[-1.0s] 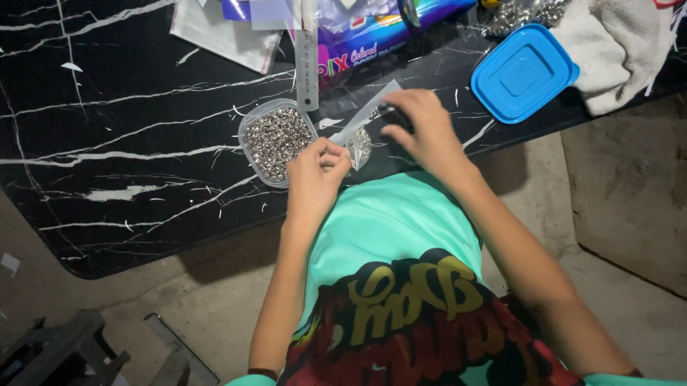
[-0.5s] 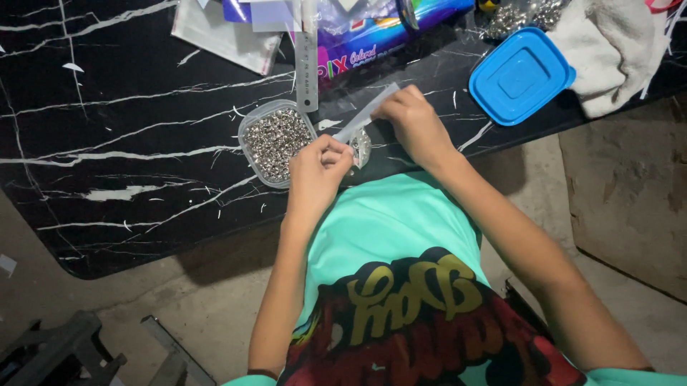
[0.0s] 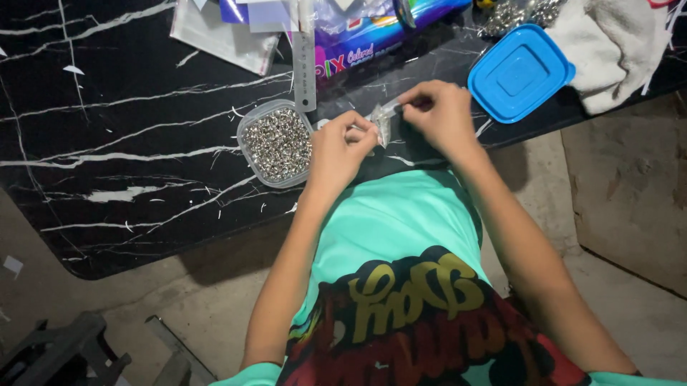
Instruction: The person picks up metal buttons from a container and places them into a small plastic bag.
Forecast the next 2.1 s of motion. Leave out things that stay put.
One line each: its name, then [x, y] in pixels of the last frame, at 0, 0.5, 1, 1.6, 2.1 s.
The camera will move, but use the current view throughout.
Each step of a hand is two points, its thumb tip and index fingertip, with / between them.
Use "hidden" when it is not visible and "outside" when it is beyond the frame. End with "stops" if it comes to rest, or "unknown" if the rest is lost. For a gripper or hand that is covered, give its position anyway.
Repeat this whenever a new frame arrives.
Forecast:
small clear plastic bag of metal buttons: [381, 129] [376, 133] [377, 131] [407, 118] [485, 55]
left hand: [376, 130]/[372, 132] [373, 130]/[370, 131] [372, 126]/[369, 130] [399, 106]/[394, 101] [405, 92]/[413, 84]
right hand: [407, 109]/[404, 99] [382, 127]/[379, 121] [387, 136]/[379, 108] [423, 130]/[405, 96] [505, 41]/[509, 36]

